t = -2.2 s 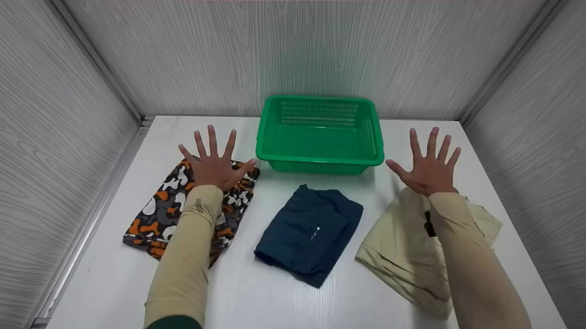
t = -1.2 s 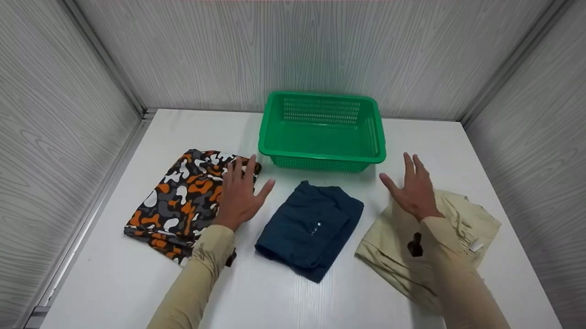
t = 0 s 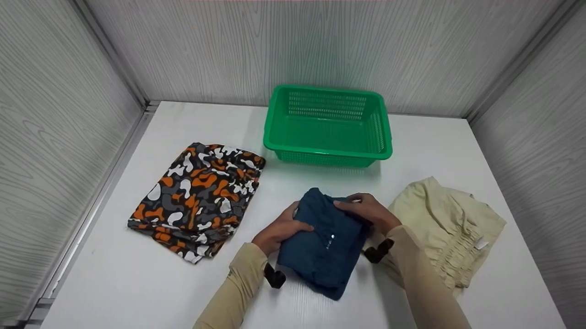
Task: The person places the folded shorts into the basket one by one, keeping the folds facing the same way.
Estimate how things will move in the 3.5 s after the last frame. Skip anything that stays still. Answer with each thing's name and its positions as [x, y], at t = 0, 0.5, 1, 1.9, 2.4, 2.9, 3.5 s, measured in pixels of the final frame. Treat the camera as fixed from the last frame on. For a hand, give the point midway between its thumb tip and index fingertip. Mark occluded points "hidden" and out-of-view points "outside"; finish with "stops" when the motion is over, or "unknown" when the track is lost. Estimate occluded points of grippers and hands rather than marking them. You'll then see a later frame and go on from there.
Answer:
folded dark blue shorts: [324, 240] [325, 242] [321, 246] [329, 235] [333, 215] [331, 174] [336, 114]
left hand: [307, 208] [325, 211] [325, 213] [294, 208] [294, 203] [291, 156] [293, 96]
right hand: [339, 196] [336, 193] [330, 211] [338, 204] [348, 187] [354, 151] [365, 105]

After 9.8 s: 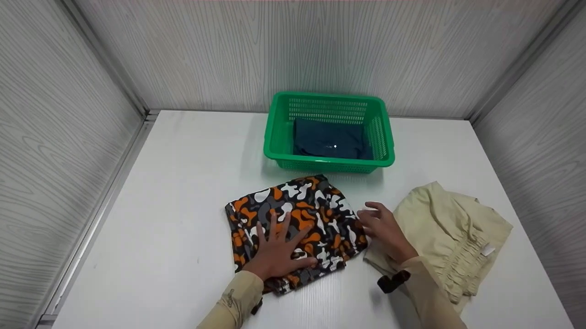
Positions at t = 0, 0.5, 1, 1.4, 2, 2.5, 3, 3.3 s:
orange camouflage shorts: [294, 233] [304, 230] [311, 230] [316, 231] [317, 230] [320, 231] [327, 221] [336, 194]
left hand: [308, 236] [319, 237] [326, 240] [320, 225] [267, 206] [285, 208] [280, 194] [287, 169]
right hand: [357, 202] [345, 210] [337, 206] [343, 205] [345, 208] [348, 211] [361, 199] [371, 174]

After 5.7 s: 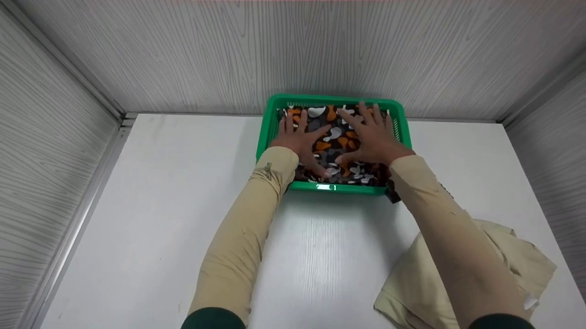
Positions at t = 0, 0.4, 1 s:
left hand: [324, 144] [317, 151] [316, 157]
right hand: [335, 131] [340, 149] [341, 157]

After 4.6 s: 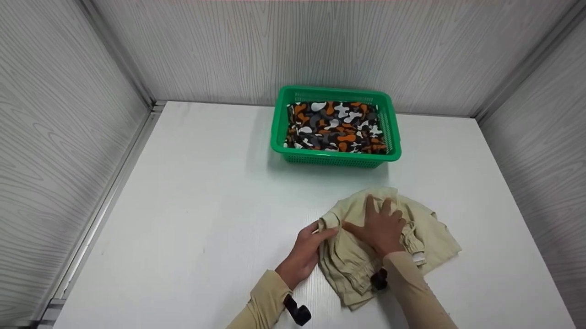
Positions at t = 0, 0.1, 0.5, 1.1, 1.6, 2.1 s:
folded beige shorts: [383, 243] [379, 243] [363, 240] [344, 239] [340, 236] [338, 239]
left hand: [332, 219] [331, 220] [314, 224] [311, 223] [307, 220] [304, 221]
right hand: [354, 205] [352, 205] [343, 204] [344, 206] [377, 211] [368, 225]

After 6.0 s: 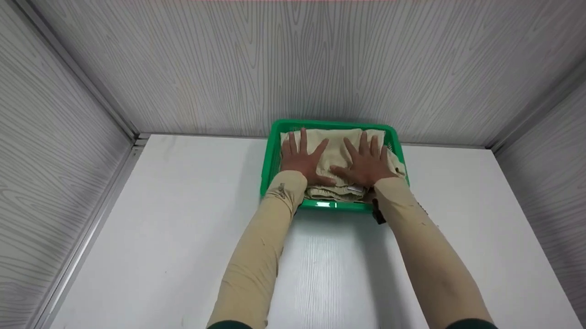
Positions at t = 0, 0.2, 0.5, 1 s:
left hand: [327, 155] [326, 164] [322, 170] [324, 172]
right hand: [337, 147] [337, 157] [336, 163] [336, 165]

